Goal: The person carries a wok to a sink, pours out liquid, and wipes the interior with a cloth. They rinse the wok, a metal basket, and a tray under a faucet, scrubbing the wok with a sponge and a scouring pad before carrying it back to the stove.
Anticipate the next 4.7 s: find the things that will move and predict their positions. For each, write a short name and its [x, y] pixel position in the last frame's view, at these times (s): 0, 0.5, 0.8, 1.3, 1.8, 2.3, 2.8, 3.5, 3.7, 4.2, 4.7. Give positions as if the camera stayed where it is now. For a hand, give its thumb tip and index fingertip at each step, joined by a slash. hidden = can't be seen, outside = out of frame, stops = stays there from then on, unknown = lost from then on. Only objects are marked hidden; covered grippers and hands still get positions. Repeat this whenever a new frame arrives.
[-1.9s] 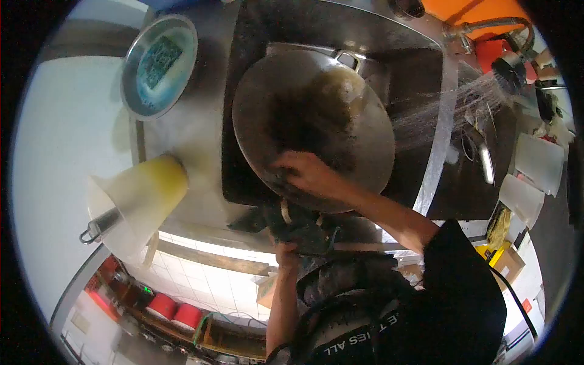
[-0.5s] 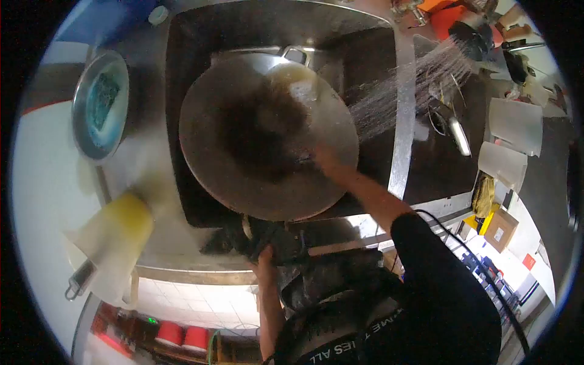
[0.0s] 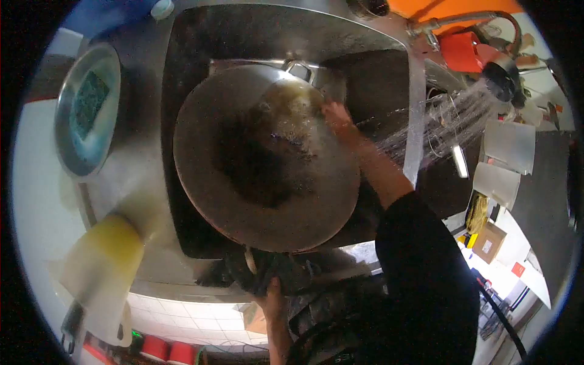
large metal wok: [267, 158] [264, 159] [266, 155] [266, 156] [267, 156] [278, 157] [383, 196] [304, 186] [294, 178] [281, 174] [279, 172]
dark cloth: [257, 272] [261, 275] [264, 268] [261, 268] [263, 269] [258, 268] [322, 318] [268, 315] [270, 310] [266, 300] [269, 299]
steel wool scouring pad: [325, 109] [318, 112] [326, 210] [257, 196] [284, 170] [260, 144] [337, 196] [274, 170] [248, 213] [266, 133] [191, 138]
left hand: [270, 278]/[255, 267] [274, 283]/[259, 275] [278, 274]/[254, 265] [267, 273]/[252, 266] [268, 278]/[257, 270] [263, 270]/[239, 264] [348, 329]/[289, 294] [279, 323]/[247, 300] [284, 317]/[247, 292] [286, 309]/[247, 293] [285, 301]/[250, 286]
right hand: [324, 112]/[321, 108] [327, 125]/[326, 117] [323, 215]/[320, 210] [259, 200]/[255, 187] [284, 162]/[280, 157] [264, 155]/[263, 143] [345, 208]/[337, 189] [277, 185]/[271, 180] [263, 212]/[247, 197] [257, 142]/[254, 134] [196, 126]/[196, 114]

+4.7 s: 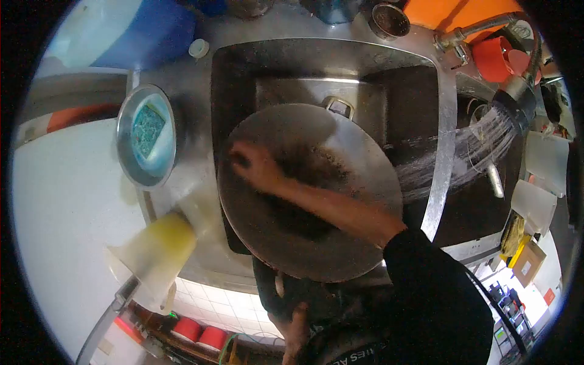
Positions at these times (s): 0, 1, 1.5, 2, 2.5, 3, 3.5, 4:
steel wool scouring pad: [237, 159] [336, 138] [376, 172] [360, 240] [326, 255] [298, 226] [318, 162] [259, 188]
right hand: [241, 149]/[241, 139] [326, 145]/[322, 136] [372, 173]/[371, 160] [351, 242]/[342, 234] [324, 266]/[315, 258] [300, 234]/[290, 222] [291, 185]/[286, 174] [264, 177]/[259, 167]

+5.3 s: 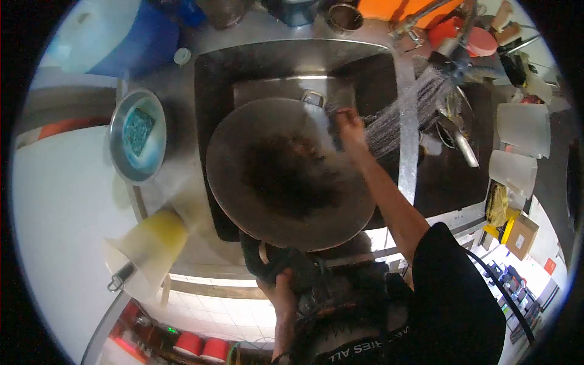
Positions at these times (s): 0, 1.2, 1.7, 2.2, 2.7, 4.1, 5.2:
large metal wok: [290, 174] [257, 189] [279, 175] [284, 171] [283, 169] [294, 174] [286, 171]
steel wool scouring pad: [336, 126] [124, 126] hidden hidden hidden hidden hidden
yellow and green sponge: [139, 131] [138, 138] [232, 179] [228, 180] [310, 97] [306, 231] [258, 168]
left hand: [283, 270]/[263, 264] [283, 266]/[274, 259] [289, 265]/[274, 253] [288, 267]/[267, 260] [291, 268]/[269, 262] [273, 267]/[262, 247] [274, 264]/[259, 257]
right hand: [337, 116]/[335, 111] [132, 136]/[119, 130] [229, 179]/[222, 155] [235, 168]/[230, 155] [304, 112]/[298, 104] [303, 233]/[301, 219] [249, 154]/[265, 150]

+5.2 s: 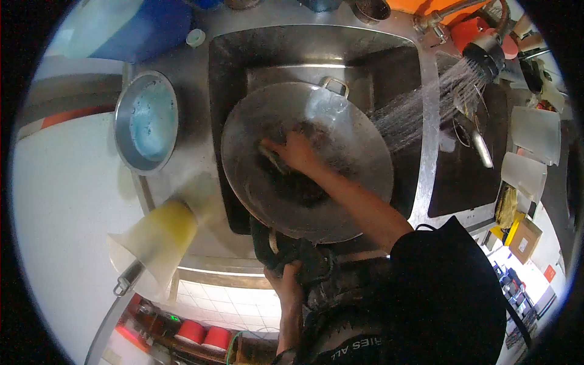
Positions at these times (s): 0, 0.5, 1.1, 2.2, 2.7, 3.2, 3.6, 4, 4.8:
large metal wok: [307, 162] [305, 163] [306, 162] [309, 158] [282, 191] [257, 208] [248, 219] [241, 230] [286, 197]
dark cloth: [292, 254] [290, 253] [290, 255] [288, 256] [279, 259] hidden hidden hidden [287, 239]
yellow and green sponge: [275, 158] [264, 173] [285, 157] [365, 127] [295, 196] hidden hidden hidden [158, 118]
left hand: [293, 261]/[275, 252] [295, 261]/[275, 251] [294, 264]/[271, 255] [292, 263]/[279, 252] [285, 266]/[281, 254] [289, 249]/[285, 228] [288, 257]/[284, 239] [285, 270]/[284, 249] [294, 246]/[289, 237]
right hand: [267, 143]/[283, 139] [274, 186]/[275, 169] [281, 161]/[288, 146] [364, 135]/[362, 122] [293, 219]/[290, 191] [291, 222]/[292, 208] [291, 228]/[291, 214] [304, 208]/[302, 195] [132, 194]/[144, 133]

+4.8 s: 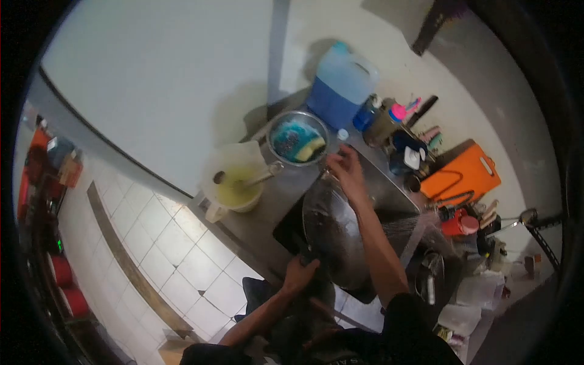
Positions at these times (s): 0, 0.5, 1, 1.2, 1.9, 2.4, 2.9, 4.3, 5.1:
large metal wok: [334, 233] [343, 233] [358, 226] [366, 224] [388, 223] [393, 224] [393, 223] [351, 222] [351, 222]
dark cloth: [310, 258] [312, 257] [328, 246] [338, 242] [362, 233] [371, 235] [372, 235] [312, 245] [312, 242]
flexible faucet spray head: [440, 214] [445, 213] [439, 194] [437, 189] [428, 184] [425, 197] [418, 195] [443, 218] [443, 230]
left hand: [316, 262]/[308, 261] [317, 262]/[311, 262] [333, 252]/[323, 248] [342, 248]/[327, 239] [367, 231]/[355, 218] [376, 232]/[364, 217] [378, 229]/[366, 214] [312, 242]/[306, 239] [312, 241]/[302, 238]
right hand: [330, 160]/[340, 152] [454, 213]/[460, 215] [449, 190]/[448, 193] [450, 188]/[447, 189] [449, 191]/[445, 188] [450, 203]/[442, 194] [371, 230]/[360, 218] [453, 213]/[443, 206] [442, 227]/[442, 224]

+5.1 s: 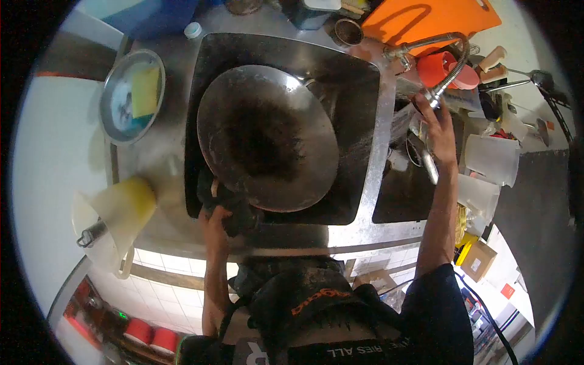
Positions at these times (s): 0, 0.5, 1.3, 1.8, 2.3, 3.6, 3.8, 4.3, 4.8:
dark cloth: [228, 204] [228, 202] [228, 202] [228, 201] [228, 204] [226, 209] [227, 206] [224, 209] [215, 205]
flexible faucet spray head: [428, 100] [404, 62] [384, 18] [391, 27] [405, 40] [423, 74] [424, 75] [425, 76] [430, 75]
left hand: [223, 210]/[217, 202] [225, 208]/[217, 199] [225, 208]/[219, 200] [233, 205]/[217, 196] [219, 212]/[217, 200] [206, 216]/[212, 198] [209, 208]/[213, 191] [217, 211]/[212, 198] [215, 215]/[214, 201]
right hand: [426, 102]/[423, 93] [393, 57]/[401, 57] [392, 3]/[385, 13] [414, 15]/[394, 23] [430, 27]/[405, 30] [447, 66]/[422, 64] [448, 68]/[424, 65] [446, 72]/[424, 62] [441, 66]/[420, 59]

